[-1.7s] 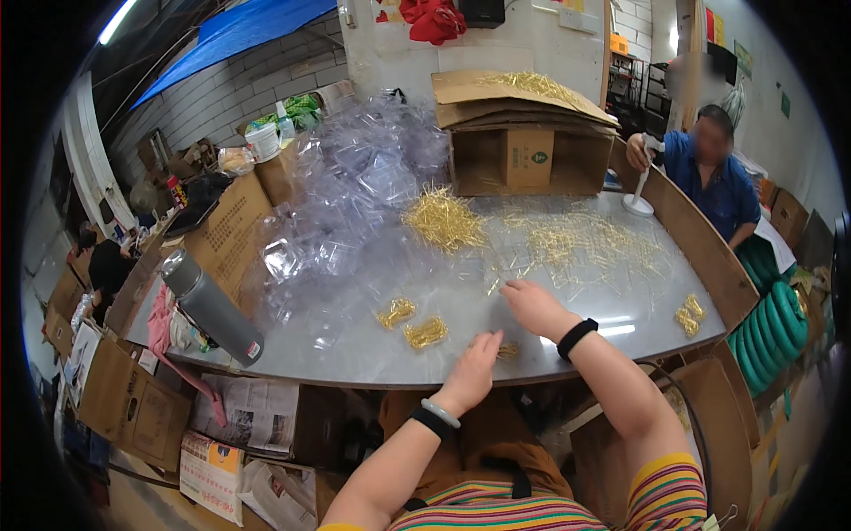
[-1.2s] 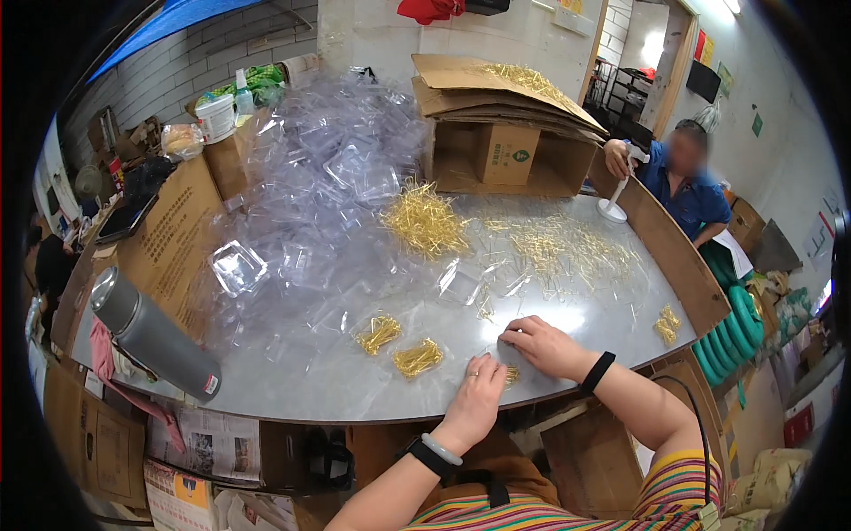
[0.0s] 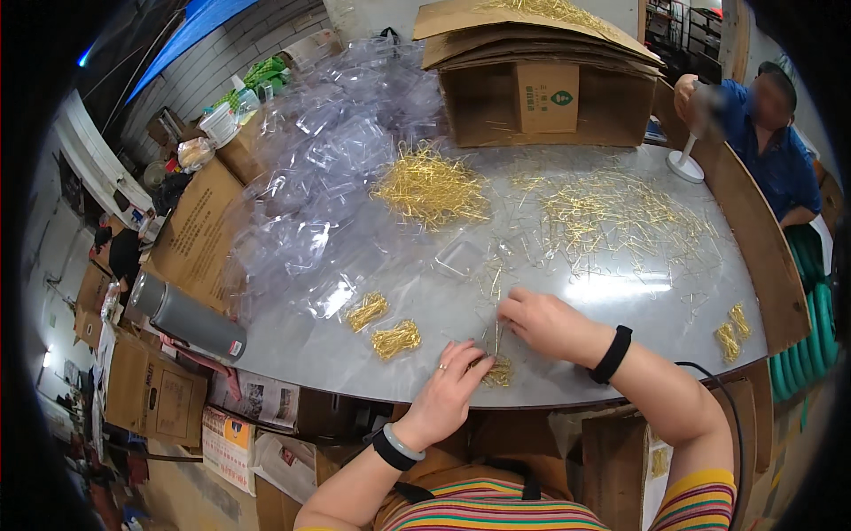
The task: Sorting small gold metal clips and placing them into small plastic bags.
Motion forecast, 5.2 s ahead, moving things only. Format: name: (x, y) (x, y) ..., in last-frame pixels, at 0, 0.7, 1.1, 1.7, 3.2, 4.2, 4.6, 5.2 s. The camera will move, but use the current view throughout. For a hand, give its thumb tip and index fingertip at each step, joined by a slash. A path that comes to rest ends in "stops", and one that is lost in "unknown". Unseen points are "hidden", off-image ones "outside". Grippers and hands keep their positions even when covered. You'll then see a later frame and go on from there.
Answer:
small bunch of gold clips: (497, 373) (507, 363) (507, 368) (509, 363) (498, 371) (476, 375) stops
clear plastic pack of gold clips: (366, 312) (366, 312) (366, 312) (366, 312) (366, 312) (366, 312) (366, 312) (319, 339)
left hand: (464, 385)/(492, 360) (479, 384)/(499, 352) (483, 388)/(502, 358) (485, 389)/(503, 356) (485, 383)/(494, 349) (465, 394)/(478, 352) (338, 329)/(344, 336) (310, 353)/(315, 361)
right hand: (513, 329)/(507, 322) (532, 315)/(549, 311) (528, 332)/(533, 323) (495, 337)/(473, 333) (516, 377)/(515, 336) (497, 388)/(486, 359) (496, 385)/(481, 362) (497, 380)/(487, 361)

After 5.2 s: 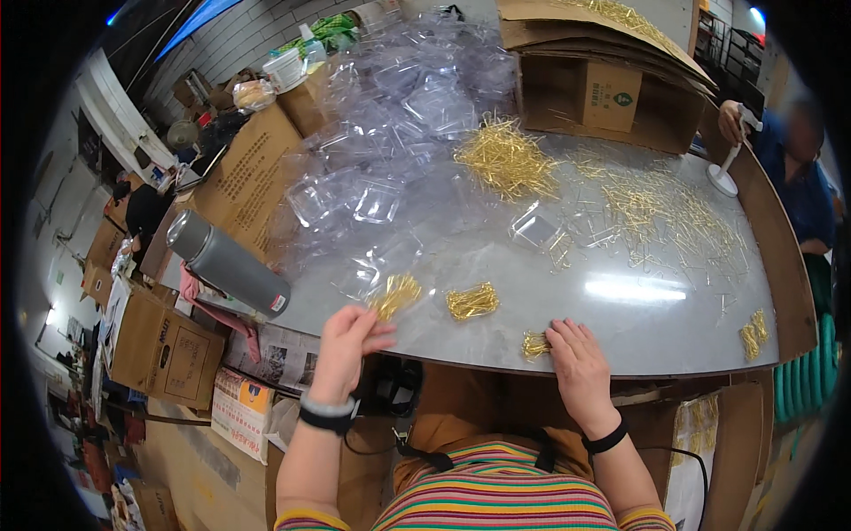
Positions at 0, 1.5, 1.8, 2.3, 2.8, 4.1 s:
clear plastic pack of gold clips: (395, 295) (543, 342) (546, 344) (554, 339) (550, 337) (557, 338)
left hand: (371, 311)/(375, 320) (524, 345)/(512, 336) (539, 368)/(535, 324) (540, 365)/(542, 318) (535, 355)/(541, 321) (539, 384)/(541, 329)
right hand: (558, 351)/(552, 332) (563, 345)/(561, 327) (561, 350)/(556, 326) (549, 365)/(566, 321) (548, 357)/(560, 321) (582, 336)/(590, 310)

